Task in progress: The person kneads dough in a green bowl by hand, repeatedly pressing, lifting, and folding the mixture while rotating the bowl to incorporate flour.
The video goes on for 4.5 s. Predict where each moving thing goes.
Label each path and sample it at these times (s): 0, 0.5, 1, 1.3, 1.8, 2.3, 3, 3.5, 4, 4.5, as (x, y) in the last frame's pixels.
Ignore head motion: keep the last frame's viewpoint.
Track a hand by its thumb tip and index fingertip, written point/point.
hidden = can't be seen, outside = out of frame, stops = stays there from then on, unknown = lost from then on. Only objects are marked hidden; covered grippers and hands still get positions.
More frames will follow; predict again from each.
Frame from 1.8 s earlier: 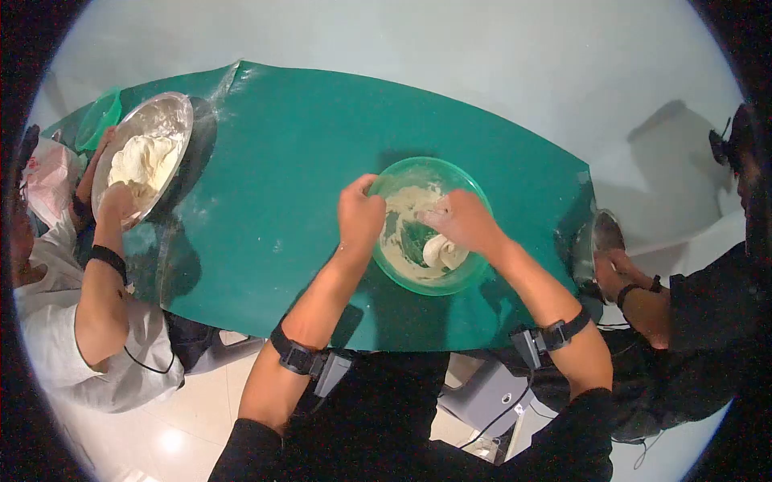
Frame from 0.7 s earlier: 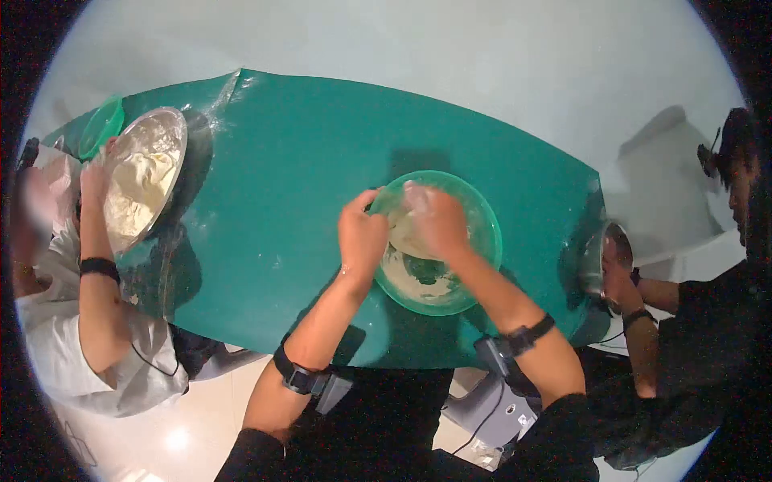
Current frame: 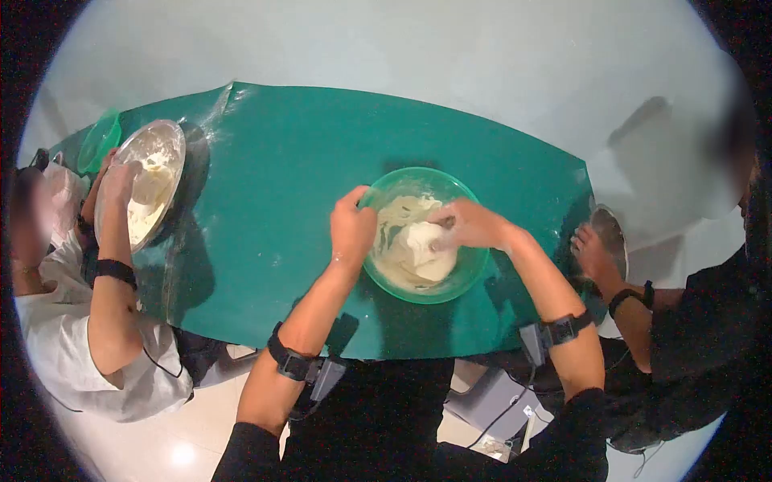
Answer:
lump of white dough: (426, 251) (407, 238) (407, 244) (408, 242) (417, 235) (421, 240) (406, 262) (410, 248) (406, 268) (405, 251)
right hand: (438, 250)/(425, 229) (410, 246)/(406, 214) (413, 223)/(407, 209) (411, 230)/(407, 212) (423, 215)/(415, 203) (426, 220)/(411, 218) (394, 261)/(386, 237) (405, 236)/(399, 204) (385, 263)/(390, 250) (382, 229)/(394, 233)

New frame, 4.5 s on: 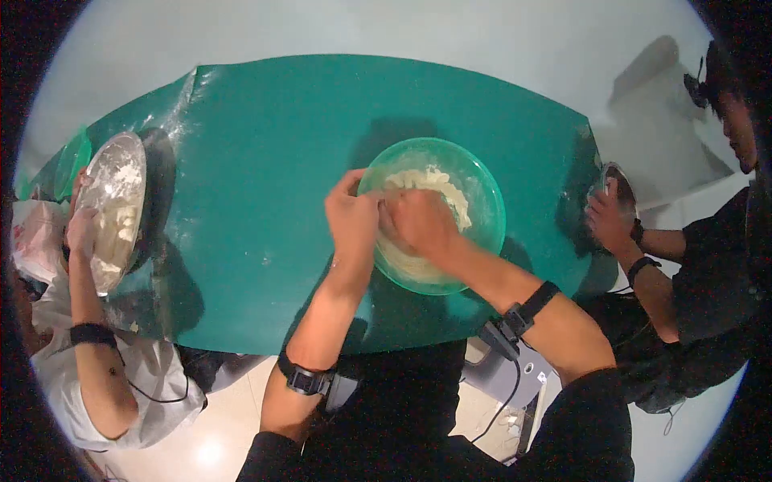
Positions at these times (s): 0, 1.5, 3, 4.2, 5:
green plastic mixing bowl: (431, 216) (419, 236) stops
lump of white dough: (408, 230) (420, 263) (424, 265) (405, 254) (385, 250)
left hand: (374, 195)/(377, 177) (358, 198)/(376, 178) (361, 195)/(372, 186) (350, 199)/(360, 188) (349, 193)/(362, 182)
right hand: (379, 208)/(394, 210) (399, 274)/(399, 250) (409, 264)/(422, 247) (388, 227)/(396, 232) (355, 219)/(370, 230)

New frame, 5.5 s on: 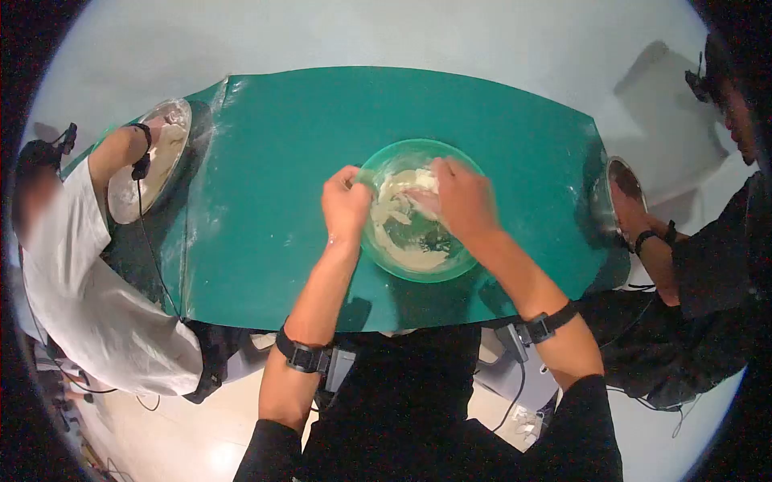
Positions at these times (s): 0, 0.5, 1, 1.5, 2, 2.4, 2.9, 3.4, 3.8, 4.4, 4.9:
lump of white dough: (423, 193) (407, 197) (419, 211) (441, 224) (418, 237) (415, 240) (423, 218) (420, 229) (410, 210) stops
left hand: (362, 190)/(371, 182) (371, 167)/(373, 166) (377, 182)/(372, 170) (371, 188)/(372, 169) (372, 187)/(368, 171) (368, 186)/(363, 171) (369, 191)/(368, 181) (367, 189)/(368, 177) (363, 189)/(364, 177) (366, 195)/(365, 181) (363, 196)/(362, 179)
right hand: (411, 194)/(433, 171) (401, 195)/(394, 170) (430, 214)/(406, 205) (434, 222)/(427, 203) (410, 238)/(397, 220) (395, 233)/(393, 215) (419, 224)/(423, 189) (429, 239)/(420, 214) (419, 199)/(411, 179) (411, 211)/(409, 182) (404, 208)/(390, 183)

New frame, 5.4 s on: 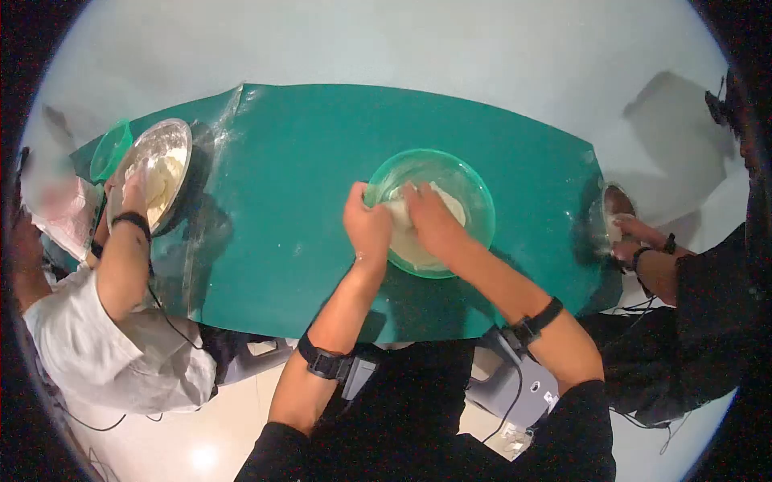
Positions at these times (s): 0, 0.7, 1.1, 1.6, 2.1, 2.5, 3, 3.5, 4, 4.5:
green plastic mixing bowl: (429, 213) (432, 216) (430, 214) (432, 217) (434, 217) (433, 218) (434, 216) (423, 222) (425, 223) (424, 230)
lump of white dough: (414, 222) (421, 237) (408, 213) (451, 232) (459, 242) (444, 240) (423, 201) (444, 245) (439, 244) (404, 232)
right hand: (410, 213)/(407, 192) (417, 239)/(396, 216) (405, 199)/(403, 175) (463, 237)/(435, 216) (437, 241)/(448, 226) (419, 234)/(436, 231) (405, 179)/(414, 183) (413, 220)/(434, 210) (415, 250)/(430, 239) (382, 222)/(397, 217)

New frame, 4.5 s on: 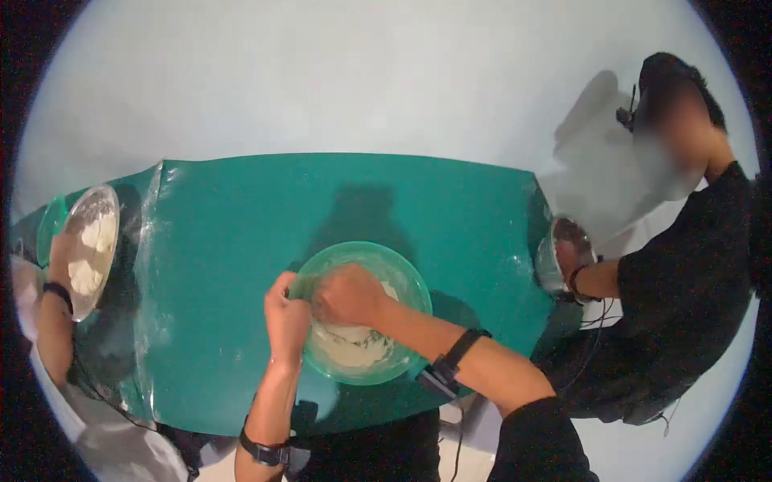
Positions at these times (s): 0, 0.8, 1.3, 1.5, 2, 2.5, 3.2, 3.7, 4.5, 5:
green plastic mixing bowl: (362, 312) (370, 296) (374, 294) (378, 288) (372, 264) (354, 268) (347, 275) (347, 273) (347, 263) (349, 265)
lump of white dough: (343, 313) (362, 287) (358, 301) (367, 317) (351, 273) (346, 286) (346, 305) (343, 309) (336, 281) (340, 295)
left hand: (302, 303)/(309, 288) (310, 284)/(317, 257) (310, 291)/(317, 260) (312, 288)/(314, 259) (323, 276)/(312, 261) (297, 280)/(289, 261) (302, 255)/(294, 246) (303, 255)/(294, 249) (304, 241)/(296, 240) (303, 245)/(295, 243)
right hand: (318, 306)/(333, 299) (336, 236)/(335, 250) (363, 306)/(371, 292) (350, 307)/(365, 303) (326, 258)/(339, 255) (351, 267)/(372, 260) (328, 295)/(340, 300) (316, 311)/(337, 293) (307, 259)/(320, 254) (319, 287)/(331, 276)

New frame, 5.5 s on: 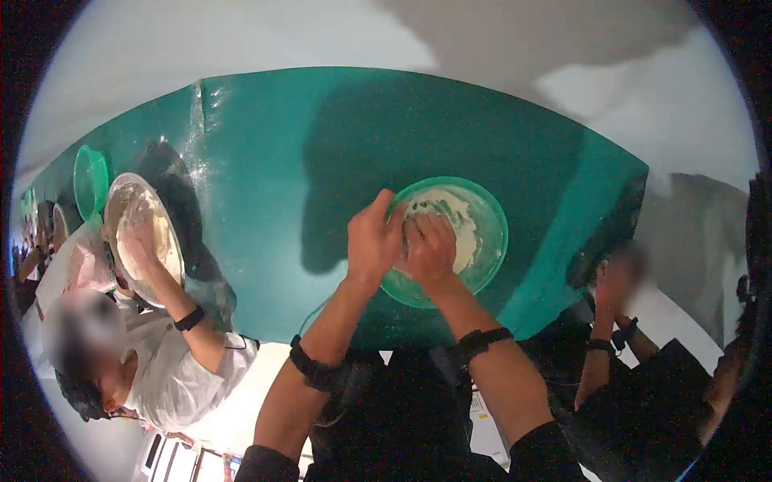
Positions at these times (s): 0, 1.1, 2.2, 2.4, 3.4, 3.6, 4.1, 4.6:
lump of white dough: (422, 245) (441, 247) (427, 253) (427, 249) (433, 264) (432, 263) (430, 240) (431, 239)
right hand: (392, 241)/(406, 223) (451, 258)/(465, 242) (395, 248)/(412, 225) (395, 239)/(406, 222) (416, 249)/(433, 230) (412, 261)/(418, 240) (409, 213)/(419, 201) (458, 222)/(455, 229)

